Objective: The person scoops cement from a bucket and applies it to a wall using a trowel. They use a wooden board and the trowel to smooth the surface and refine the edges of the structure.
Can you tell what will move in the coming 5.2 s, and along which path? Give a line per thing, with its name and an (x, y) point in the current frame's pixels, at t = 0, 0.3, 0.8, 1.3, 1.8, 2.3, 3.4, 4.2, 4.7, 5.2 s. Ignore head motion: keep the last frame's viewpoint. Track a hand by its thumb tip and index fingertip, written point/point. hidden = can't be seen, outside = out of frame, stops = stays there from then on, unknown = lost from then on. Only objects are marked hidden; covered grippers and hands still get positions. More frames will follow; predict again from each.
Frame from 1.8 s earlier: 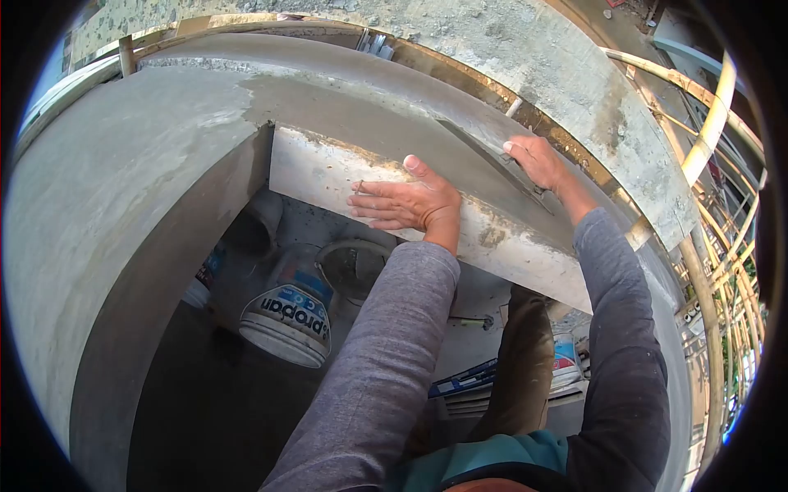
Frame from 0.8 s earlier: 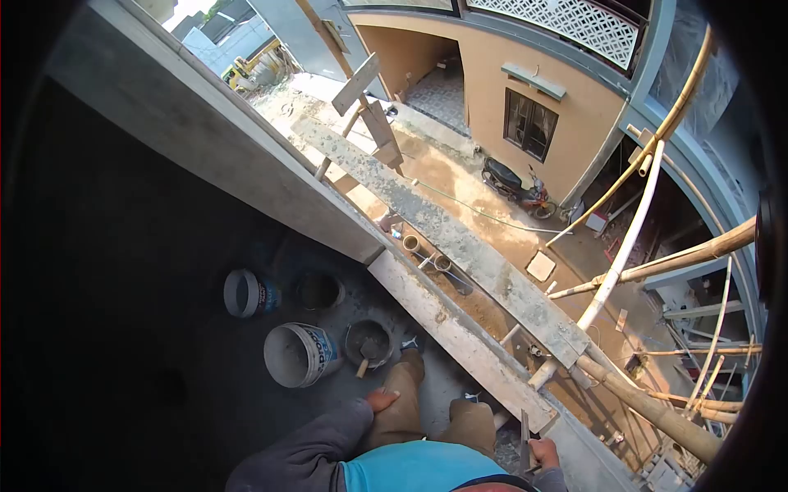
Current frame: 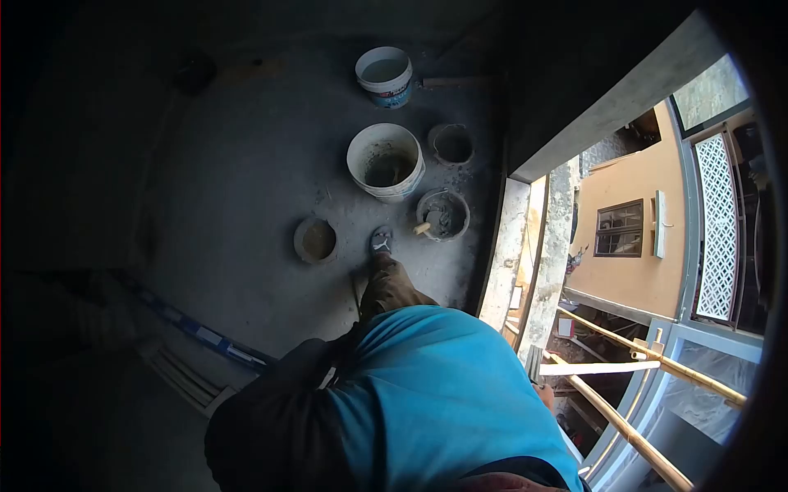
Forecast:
rectangular steel finishing trowel: (534, 367) (509, 298) (522, 255) (539, 257) (537, 266) (507, 236) (382, 169) (493, 214) (534, 286) (518, 241)
left hand: (354, 337)/(354, 342) (321, 325)/(322, 331) (338, 325)/(340, 331) (378, 343)/(380, 346) (367, 369)/(368, 370) (351, 371)/(352, 373) (356, 244)/(344, 237) (452, 198)/(450, 194) (535, 199)/(537, 193) (533, 201)/(535, 192)
right hand: (530, 382)/(538, 384) (511, 301)/(522, 305) (525, 263)/(536, 267) (544, 269)/(551, 269) (540, 268)/(549, 268) (511, 237)/(520, 237) (383, 173)/(387, 174) (501, 232)/(506, 229) (540, 294)/(540, 294) (528, 242)/(523, 246)

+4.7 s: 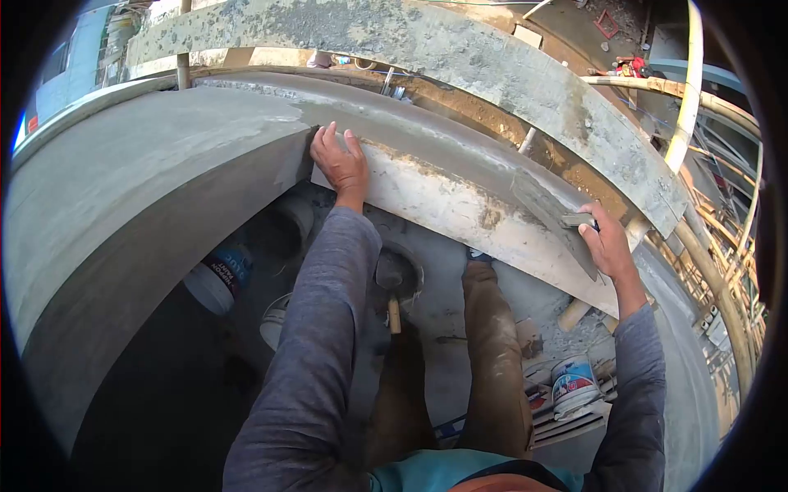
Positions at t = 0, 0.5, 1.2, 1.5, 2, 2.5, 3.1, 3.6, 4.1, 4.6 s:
rectangular steel finishing trowel: (557, 224) (450, 153) (466, 163) (482, 168) (398, 128) (527, 189) (422, 137) (538, 197) (427, 140) (519, 187)
right hand: (582, 223)/(582, 208) (457, 131)/(463, 135) (471, 146)/(474, 149) (490, 148)/(492, 152) (399, 109)/(408, 114) (530, 168)/(535, 172) (425, 118)/(434, 123) (546, 180)/(549, 184) (437, 121)/(444, 127) (522, 167)/(526, 172)

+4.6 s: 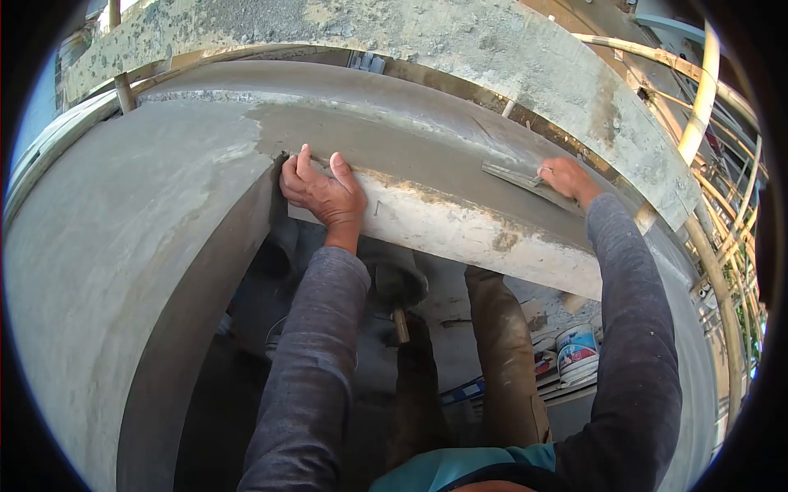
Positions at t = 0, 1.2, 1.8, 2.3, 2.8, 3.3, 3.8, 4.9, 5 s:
rectangular steel finishing trowel: (532, 188) (423, 156) (403, 151) (368, 126) (513, 171) (437, 141) (565, 202) (463, 325) (446, 323)
left hand: (339, 152)/(302, 144) (331, 155)/(301, 145) (329, 158)/(301, 145) (329, 158)/(301, 146) (332, 156)/(304, 143) (332, 156)/(303, 143) (334, 154)/(305, 143) (348, 290)/(344, 284) (365, 306)/(358, 305)
right hand: (536, 167)/(539, 169) (424, 128)/(432, 136) (401, 117)/(408, 126) (368, 105)/(382, 107) (513, 149)/(519, 154) (436, 119)/(447, 123) (574, 188)/(578, 190) (481, 332)/(469, 317) (463, 328)/(454, 317)

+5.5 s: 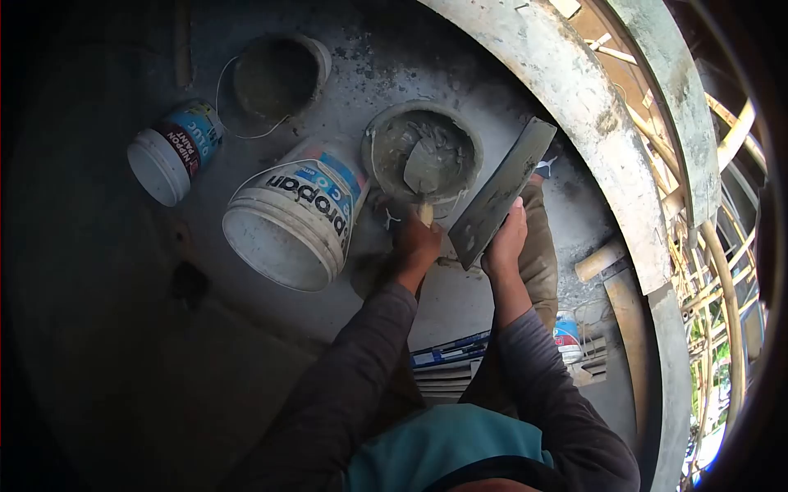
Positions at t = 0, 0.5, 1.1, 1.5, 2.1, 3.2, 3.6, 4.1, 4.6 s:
rectangular steel finishing trowel: (501, 193) (457, 203) (466, 219) (479, 215) (661, 141) outside outside outside outside
pointed trowel with wooden handle: (424, 182) (394, 197) (388, 213) (408, 164) (420, 175) stops
left hand: (434, 219)/(415, 212) (404, 249)/(386, 232) (381, 245)/(364, 232) (411, 202)/(397, 189) outside outside stops
right hand: (518, 196)/(499, 190) (480, 196)/(458, 203) (478, 229)/(462, 224) (492, 223)/(477, 212) (679, 139)/(651, 137) outside outside outside outside

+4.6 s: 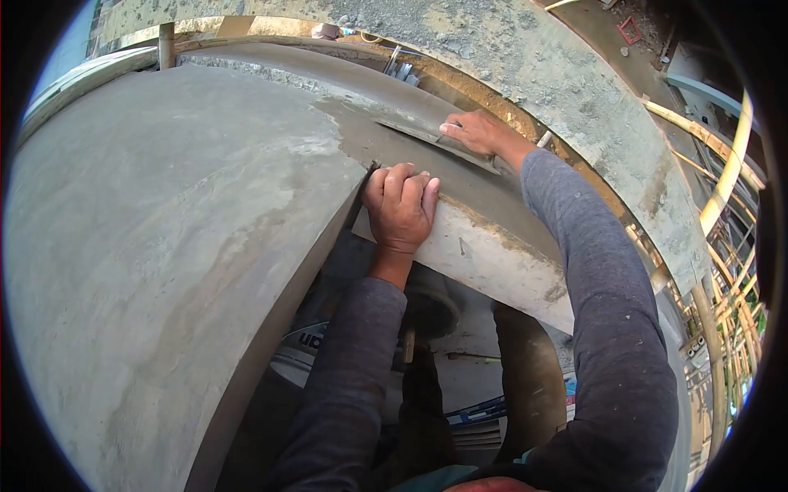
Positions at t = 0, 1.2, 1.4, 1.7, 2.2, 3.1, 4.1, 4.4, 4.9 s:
rectangular steel finishing trowel: (440, 148) (503, 192) (553, 220) (481, 162) (437, 153) (486, 171) (503, 193) (558, 212) (547, 213)
right hand: (439, 123)/(445, 121) (512, 174)/(512, 171) (559, 203)/(558, 202) (489, 137)/(483, 140) (438, 120)/(444, 132) (490, 150)/(495, 149) (514, 174)/(515, 175) (556, 190)/(554, 190) (553, 198)/(555, 200)

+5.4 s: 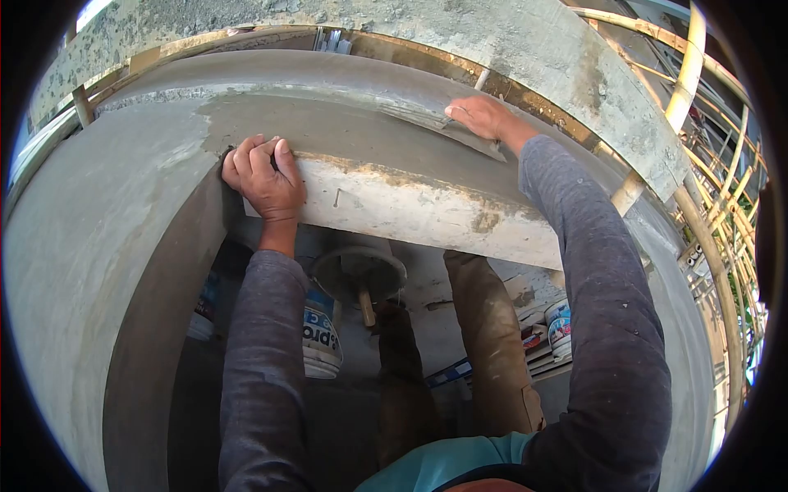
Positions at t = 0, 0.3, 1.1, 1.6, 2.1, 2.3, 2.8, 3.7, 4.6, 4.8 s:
rectangular steel finishing trowel: (443, 129) (477, 159) (468, 144) (476, 147) (444, 135) (527, 162) (410, 134) (388, 109) (335, 110) (338, 122)
left hand: (283, 139)/(277, 138) (283, 139)/(276, 139) (281, 140)/(275, 139) (282, 139)/(277, 139) (284, 139)/(277, 140) (281, 139)/(276, 139) (282, 140)/(276, 139) (274, 142)/(269, 134) (267, 146)/(261, 135) (266, 144)/(260, 133)
right hand: (451, 111)/(453, 113) (483, 136)/(488, 141) (467, 121)/(474, 128) (478, 124)/(482, 128) (453, 115)/(460, 117) (528, 140)/(533, 144) (414, 110)/(425, 120) (384, 87)/(394, 100) (331, 87)/(348, 95) (334, 87)/(350, 98)

